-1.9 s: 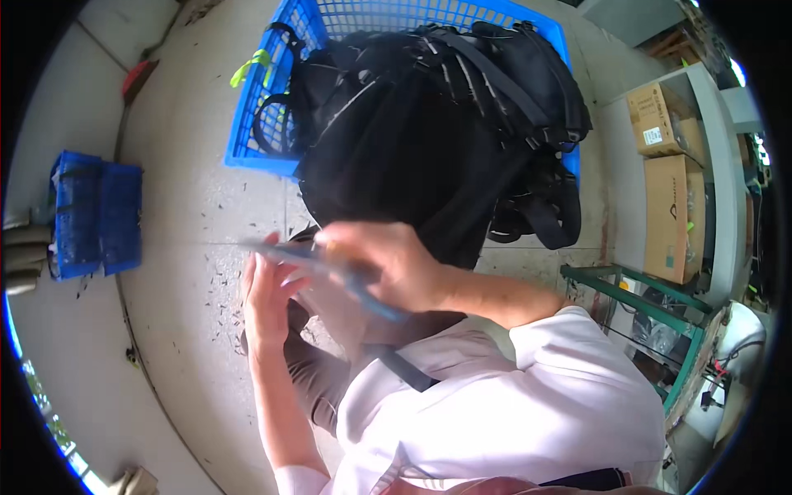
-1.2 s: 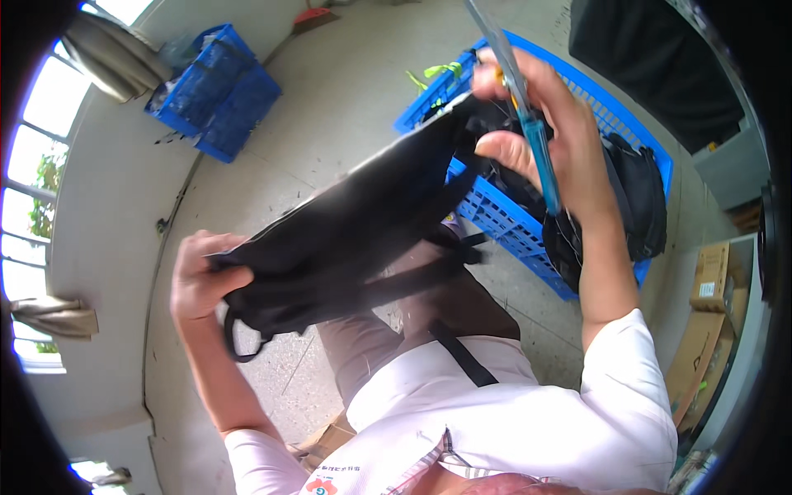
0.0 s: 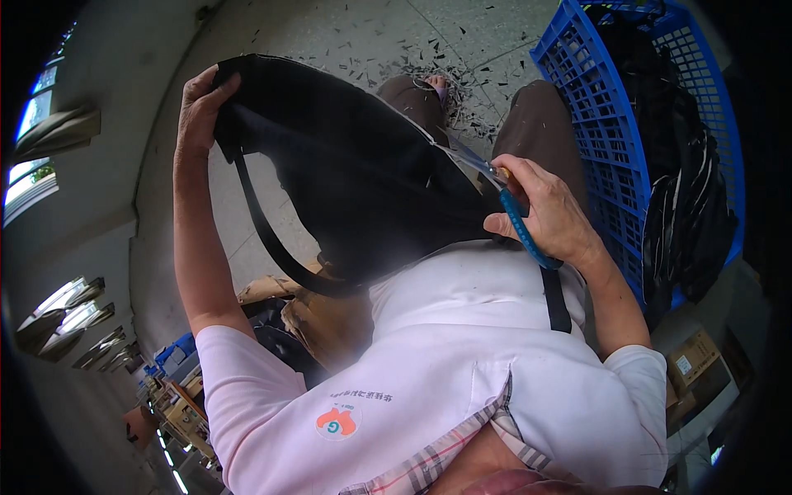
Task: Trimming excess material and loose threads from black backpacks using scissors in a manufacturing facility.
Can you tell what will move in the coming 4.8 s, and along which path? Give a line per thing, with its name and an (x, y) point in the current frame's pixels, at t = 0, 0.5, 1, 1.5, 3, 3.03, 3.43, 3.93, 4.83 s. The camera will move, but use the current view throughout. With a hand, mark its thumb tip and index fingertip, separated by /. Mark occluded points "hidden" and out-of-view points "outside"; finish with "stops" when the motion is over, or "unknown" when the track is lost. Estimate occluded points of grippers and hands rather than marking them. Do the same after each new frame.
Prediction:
scissors with blue and yellow handles: (499, 186) (475, 180) (470, 188) (507, 183) (559, 137) (552, 135) (532, 127) (536, 129) (513, 125)
black backpack panel with straps: (353, 173) (341, 176) (339, 179) (345, 171) (362, 136) (361, 135) (347, 140) (347, 141) (334, 145)
left hand: (237, 78)/(241, 70) (229, 87)/(235, 77) (229, 94)/(235, 88) (209, 90)/(215, 83) (189, 68)/(194, 55) (188, 67)/(192, 53) (174, 80)/(176, 64) (172, 83)/(172, 67) (161, 97)/(154, 81)
right hand: (481, 228)/(502, 173) (459, 222)/(487, 178) (452, 222)/(480, 198) (482, 218)/(485, 178) (542, 188)/(556, 115) (536, 190)/(550, 112) (511, 187)/(529, 113) (512, 192)/(538, 114) (489, 172)/(513, 108)

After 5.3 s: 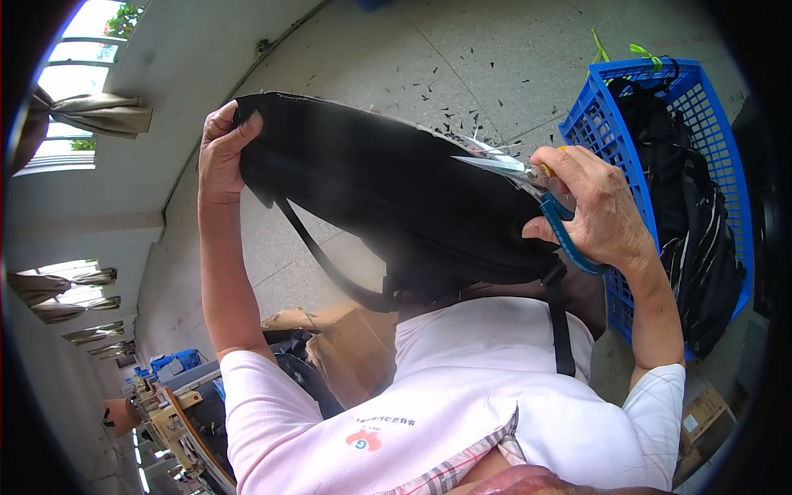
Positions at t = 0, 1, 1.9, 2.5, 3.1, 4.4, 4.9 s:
scissors with blue and yellow handles: (538, 183) (505, 171) (475, 163) (466, 166) (458, 158) (499, 129) (507, 122)
black backpack panel with straps: (398, 198) (384, 194) (371, 199) (372, 201) (373, 200) (409, 188) (427, 185)
left hand: (255, 115)/(253, 100) (252, 122)/(255, 108) (262, 123)/(265, 111) (268, 127)/(269, 111) (276, 125)/(278, 111) (329, 103)/(331, 79) (356, 91)/(358, 71)
right hand: (521, 232)/(542, 170) (489, 215)/(512, 164) (456, 214)/(485, 155) (445, 213)/(474, 157) (435, 223)/(464, 142) (476, 197)/(487, 117) (473, 176)/(480, 118)

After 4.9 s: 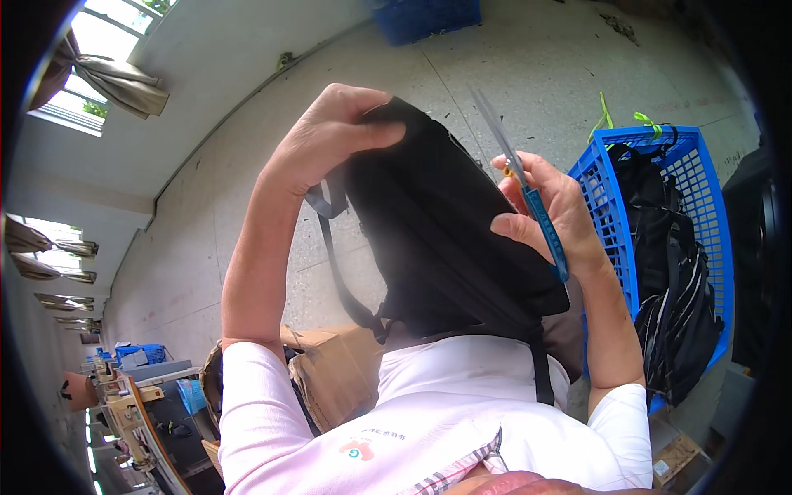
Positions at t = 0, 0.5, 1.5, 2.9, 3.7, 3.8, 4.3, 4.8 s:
scissors with blue and yellow handles: (523, 183) (565, 201) (539, 149) (529, 88) (624, 162) (647, 136) (631, 118) (644, 135)
black backpack panel with straps: (445, 229) (479, 221) (460, 192) (454, 184) (440, 165) (462, 179) (481, 197) (483, 207)
left hand: (398, 133)/(401, 113) (450, 130)/(448, 119) (435, 110)/(435, 116) (374, 82)/(369, 65) (383, 105)/(377, 120) (410, 111)/(396, 125) (461, 130)/(444, 132) (473, 142)/(452, 143)
right hand: (489, 226)/(499, 175) (531, 225)/(548, 183) (519, 181)/(545, 140) (506, 125)/(500, 95) (596, 192)/(595, 140) (626, 175)/(619, 112) (620, 170)/(627, 92) (636, 181)/(638, 120)

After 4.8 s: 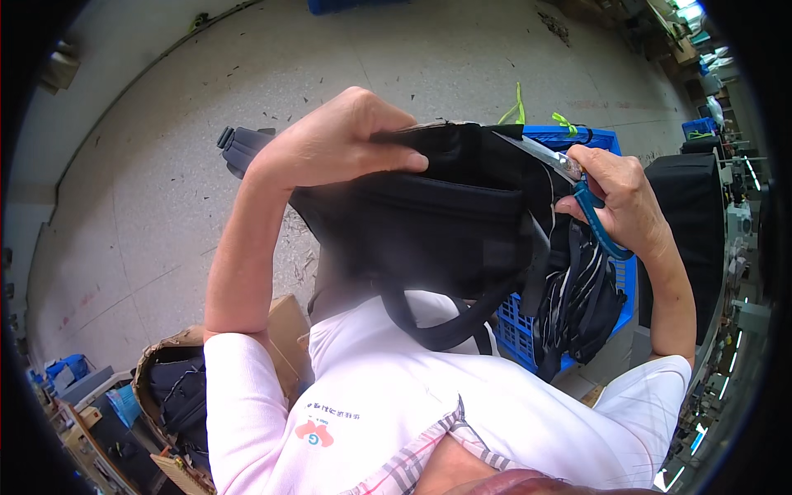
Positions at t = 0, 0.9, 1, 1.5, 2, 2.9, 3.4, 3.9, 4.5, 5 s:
scissors with blue and yellow handles: (573, 174) (565, 177) (568, 181) (586, 171) (535, 161) (552, 216) (560, 228) (550, 224) (545, 212) (542, 206)
black backpack panel with straps: (421, 223) (437, 237) (439, 238) (442, 231) (430, 231) (407, 221) (400, 235) (395, 227) (396, 220) (394, 219)
left hand: (418, 163)/(394, 158) (446, 187)/(412, 180) (444, 191)/(411, 182) (441, 191)/(405, 177) (330, 191)/(326, 163) (264, 133)/(266, 119) (267, 133)/(273, 120) (272, 129)/(278, 117) (277, 127)/(283, 118) (279, 131)/(283, 125)
right hand: (558, 210)/(571, 160) (553, 211)/(563, 165) (555, 214)/(565, 169) (560, 216)/(559, 168) (513, 193)/(506, 161) (523, 245)/(528, 197) (544, 285)/(559, 210) (535, 266)/(549, 212) (528, 254)/(546, 196) (526, 250)/(541, 189)

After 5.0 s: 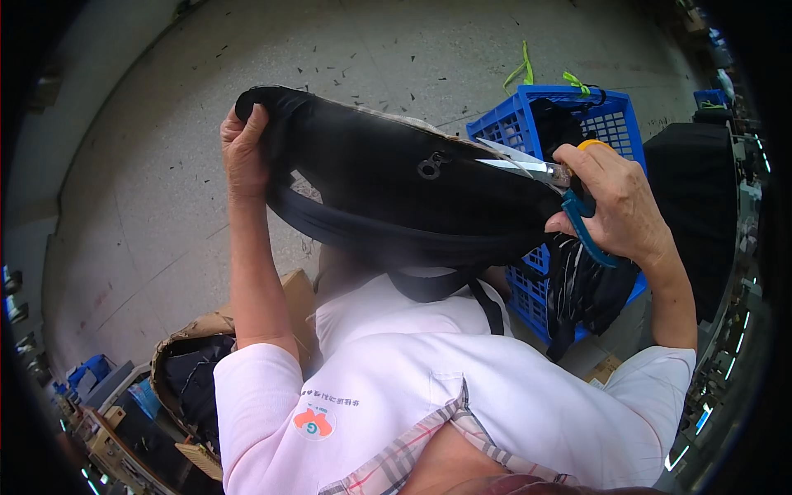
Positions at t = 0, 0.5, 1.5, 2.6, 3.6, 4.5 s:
scissors with blue and yellow handles: (562, 178) (546, 161) (528, 163) (508, 172) (480, 177) (451, 164)
black backpack panel with straps: (396, 192) (396, 192) (391, 194) (387, 201) (382, 201) (377, 201)
left hand: (260, 108)/(265, 100) (254, 121)/(255, 109) (251, 128)/(254, 112) (258, 140)/(256, 124) (255, 158)/(254, 145) (274, 163)/(267, 147)
right hand: (545, 228)/(561, 158) (534, 211)/(548, 141) (514, 209)/(529, 145) (494, 223)/(514, 166) (465, 230)/(491, 180) (443, 225)/(458, 152)

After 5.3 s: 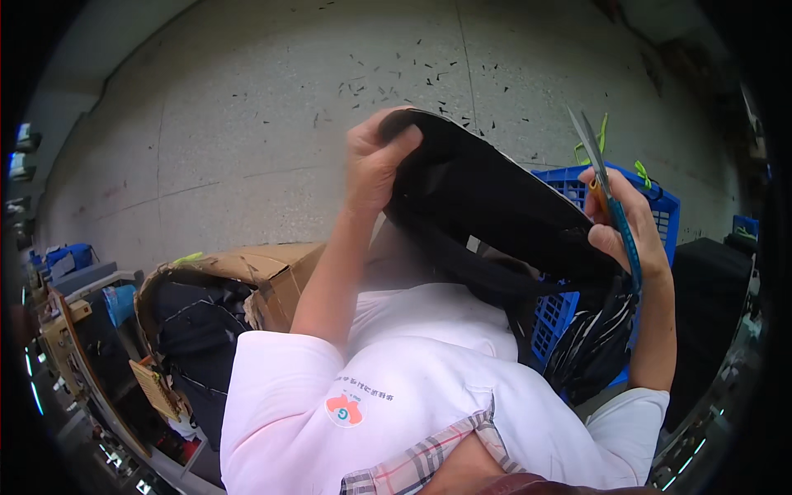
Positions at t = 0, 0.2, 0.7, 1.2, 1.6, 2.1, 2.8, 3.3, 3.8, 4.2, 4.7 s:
scissors with blue and yellow handles: (609, 196) (620, 195) (602, 66) (566, 83) (604, 121) (577, 138) (588, 267) (569, 405) (550, 402) (554, 392) (671, 427)
black backpack panel with straps: (495, 217) (513, 211) (203, 238) (219, 334) (228, 324) (202, 319) (202, 319) hidden hidden hidden hidden
black backpack panel with straps: (594, 346) (594, 346) (594, 346) (594, 346) (594, 346) (594, 346) (594, 346) (594, 346) (594, 346) (629, 373) (607, 376)
left hand: (419, 135)/(418, 117) (450, 176)/(454, 155) (139, 378)/(120, 372) (139, 387)/(134, 375) (135, 347)/(134, 346) (239, 362)/(252, 364) (231, 314)/(204, 304) (261, 236)/(238, 209) (312, 222)/(302, 195) (316, 219)/(313, 193) (591, 229)/(617, 214)
right hand: (592, 234)/(586, 184) (601, 206)/(603, 175) (568, 52)/(567, 12) (558, 76)/(544, 63) (591, 121)/(581, 101) (563, 144)/(557, 116) (577, 272)/(594, 264) (567, 396)/(567, 401) (555, 393)/(548, 398) (561, 385)/(557, 390) (666, 419)/(676, 402)

